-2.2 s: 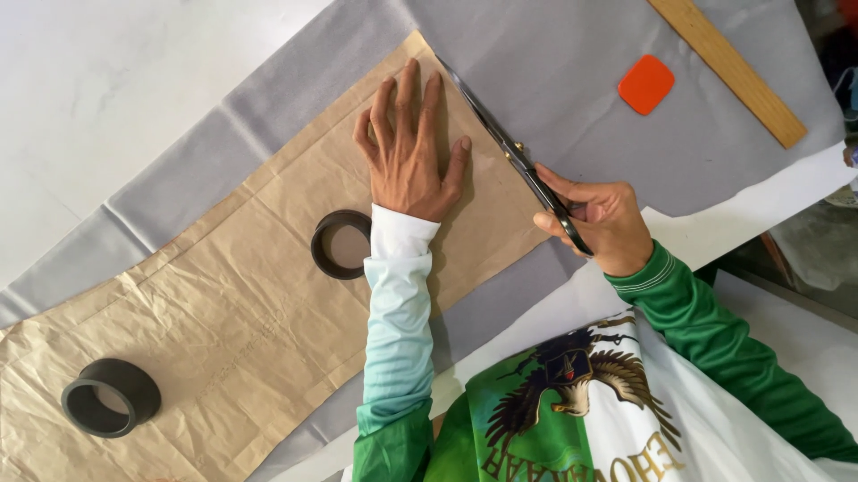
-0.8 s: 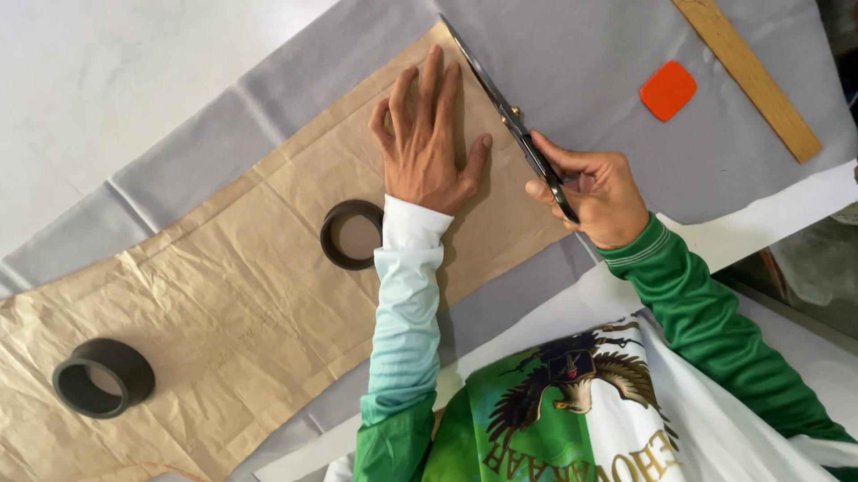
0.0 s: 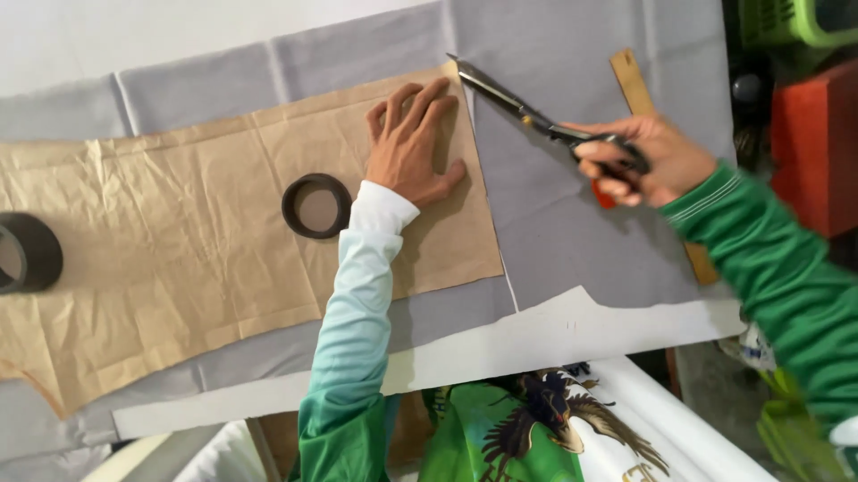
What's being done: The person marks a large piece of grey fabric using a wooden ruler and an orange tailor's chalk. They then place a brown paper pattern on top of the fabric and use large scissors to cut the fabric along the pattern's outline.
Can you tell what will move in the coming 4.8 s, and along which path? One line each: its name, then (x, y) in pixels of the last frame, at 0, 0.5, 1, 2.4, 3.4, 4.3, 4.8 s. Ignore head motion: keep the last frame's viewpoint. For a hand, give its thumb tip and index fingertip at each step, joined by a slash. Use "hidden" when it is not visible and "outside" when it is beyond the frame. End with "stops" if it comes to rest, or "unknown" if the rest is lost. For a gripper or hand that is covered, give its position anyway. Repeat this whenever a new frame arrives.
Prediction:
large black tailor's scissors: (542, 125) (581, 62) (583, 59) (553, 51) (528, 59) (488, 65) (468, 67)
left hand: (458, 168)/(453, 106) (460, 125)/(456, 84) (468, 132)/(462, 90) (473, 131)/(461, 93) (470, 131)/(458, 92) (467, 136)/(454, 102) (454, 125)/(446, 109)
right hand: (584, 154)/(559, 133) (657, 71)/(600, 56) (671, 66)/(612, 39) (626, 58)/(560, 33) (598, 72)/(537, 44) (550, 80)/(499, 49) (528, 80)/(482, 50)

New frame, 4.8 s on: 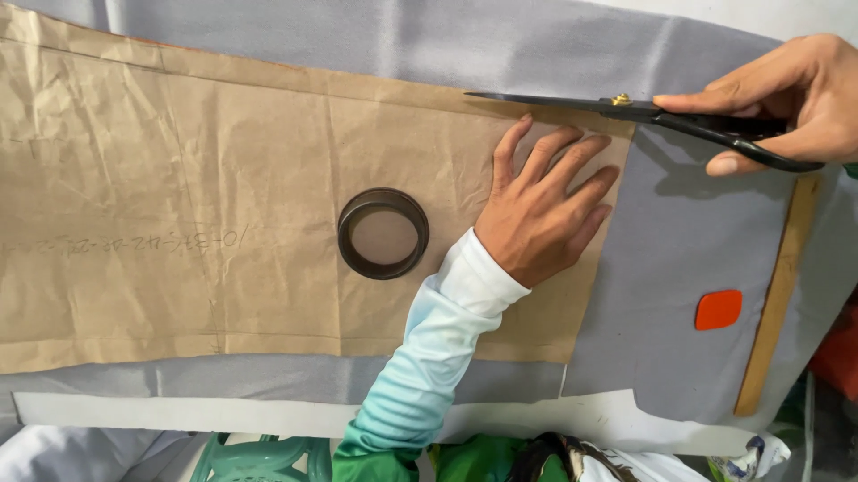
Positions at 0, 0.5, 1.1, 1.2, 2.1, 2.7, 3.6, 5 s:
large black tailor's scissors: (633, 111) (622, 108) (603, 107) (602, 106) (564, 104) (551, 97) (522, 97) (468, 95)
left hand: (599, 194)/(606, 177) (505, 186)/(451, 124) (485, 203)/(446, 127) (483, 202)/(447, 126) (479, 201)/(444, 127) (453, 188)/(403, 110) (368, 161)/(339, 105) (355, 165)/(318, 125)
right hand: (708, 172)/(663, 99) (706, 170)/(653, 100) (678, 171)/(630, 97) (677, 172)/(632, 95) (639, 173)/(585, 94) (632, 156)/(576, 88) (603, 163)/(553, 92) (541, 160)/(500, 89)

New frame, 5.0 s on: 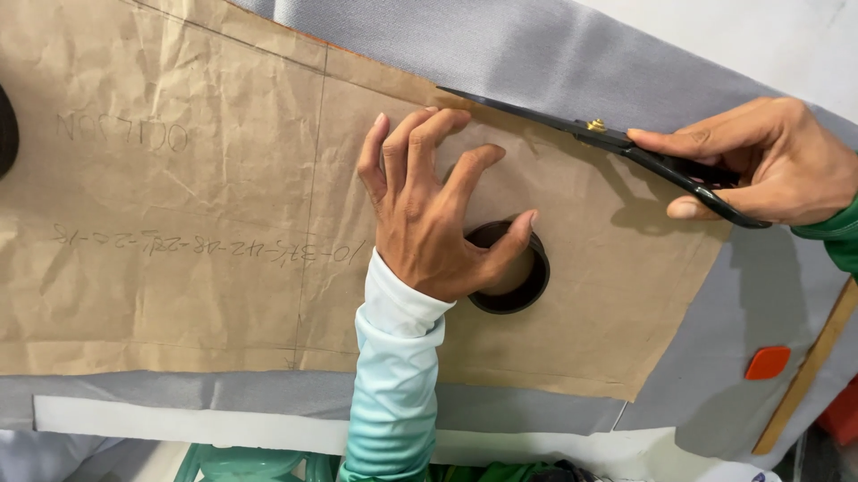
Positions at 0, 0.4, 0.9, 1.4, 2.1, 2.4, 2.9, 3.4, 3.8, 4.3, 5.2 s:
large black tailor's scissors: (605, 139) (606, 133) (584, 129) (577, 124) (544, 119) (525, 116) (525, 115) (498, 109) (492, 106) (480, 98) (450, 93)
left hand: (538, 208)/(496, 159) (432, 166)/(470, 138) (439, 179)/(405, 107) (432, 182)/(397, 108) (433, 186)/(394, 108) (435, 181)/(396, 109) (352, 146)/(301, 75) (343, 148)/(296, 70) (340, 148)/(291, 67) (341, 160)/(292, 73) (231, 90)/(174, 14)
right hand: (675, 216)/(641, 140) (677, 206)/(643, 132) (651, 212)/(620, 129) (643, 202)/(611, 123) (609, 205)/(579, 114) (590, 199)/(557, 111) (591, 197)/(560, 114) (558, 201)/(532, 106) (554, 191)/(530, 105) (541, 185)/(516, 102) (509, 183)/(482, 93)

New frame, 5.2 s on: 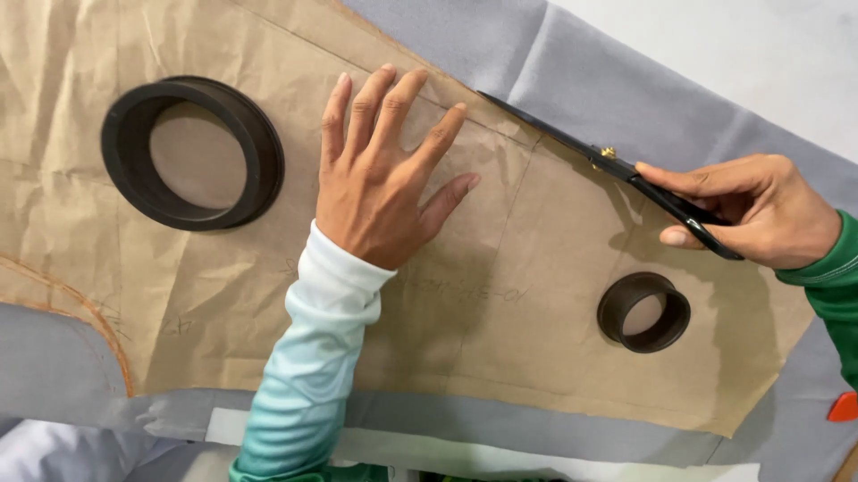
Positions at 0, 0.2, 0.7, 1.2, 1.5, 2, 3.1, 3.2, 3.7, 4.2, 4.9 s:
large black tailor's scissors: (614, 166) (607, 166) (589, 155) (564, 146) (565, 142) (539, 132) (511, 119) (513, 119) (509, 114) (521, 105) (544, 118)
left hand: (480, 168)/(459, 112) (479, 171)/(455, 111) (474, 178)/(448, 113) (470, 184)/(442, 110) (468, 184)/(443, 109) (467, 183)/(439, 114) (388, 122)/(368, 52) (390, 122)/(369, 53) (393, 121)/(368, 55) (389, 119)/(360, 50) (304, 121)/(270, 49)
right hand: (669, 244)/(646, 169) (662, 243)/(640, 166) (638, 236)/(621, 161) (612, 227)/(598, 152) (613, 225)/(598, 149) (586, 216)/(572, 137) (553, 205)/(543, 125) (557, 207)/(543, 127) (555, 198)/(541, 126) (564, 192)/(551, 117) (584, 196)/(569, 129)

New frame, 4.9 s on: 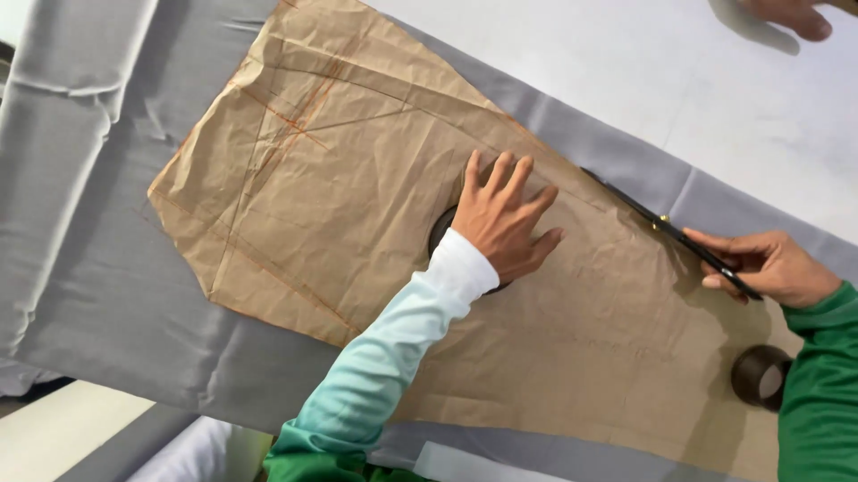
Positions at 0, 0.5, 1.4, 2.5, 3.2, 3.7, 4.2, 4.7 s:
large black tailor's scissors: (666, 229) (666, 239) (648, 226) (629, 216) (612, 203) (598, 191) (589, 183) (584, 176)
left hand: (560, 232)/(548, 192) (566, 237)/(562, 180) (568, 228)/(558, 167) (567, 216)/(551, 164) (512, 169)/(512, 139) (483, 152)/(484, 113) (460, 127)/(462, 92) (470, 139)/(425, 73)
right hand: (706, 286)/(687, 237) (715, 292)/(684, 242) (697, 286)/(675, 228) (670, 275)/(652, 221) (651, 262)/(636, 207) (632, 251)/(622, 194) (623, 245)/(613, 186) (617, 237)/(609, 181)

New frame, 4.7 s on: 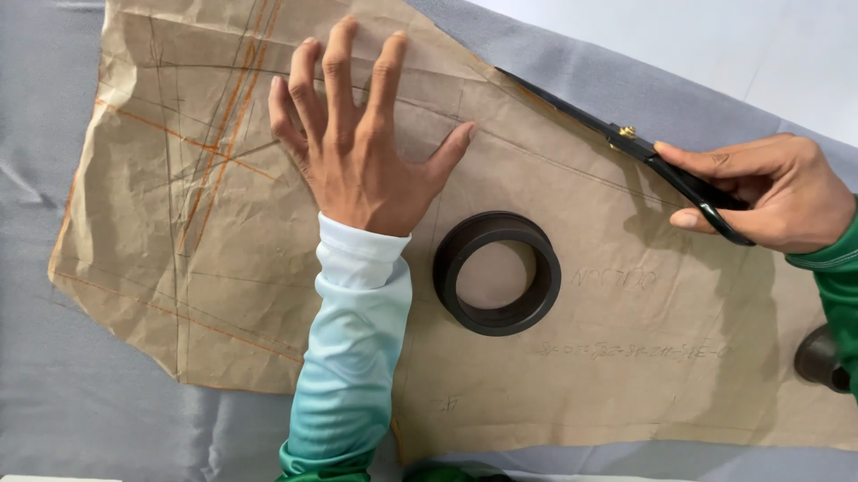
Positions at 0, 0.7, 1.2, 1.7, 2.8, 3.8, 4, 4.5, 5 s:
large black tailor's scissors: (630, 145) (614, 130) (591, 119) (594, 114) (553, 84) (525, 51) (515, 46) (497, 29) (492, 25)
left hand: (475, 126)/(398, 41) (449, 71)/(384, 33) (428, 53)/outside (426, 47)/outside (426, 42)/outside (434, 44)/outside (436, 48)/outside (435, 39)/outside (432, 42)/outside
right hand: (678, 226)/(667, 149) (663, 211)/(648, 138) (644, 203)/(631, 127) (644, 198)/(632, 119) (605, 172)/(590, 92) (586, 131)/(566, 58) (578, 128)/(550, 50) (566, 110)/(540, 35) (565, 106)/(533, 32)

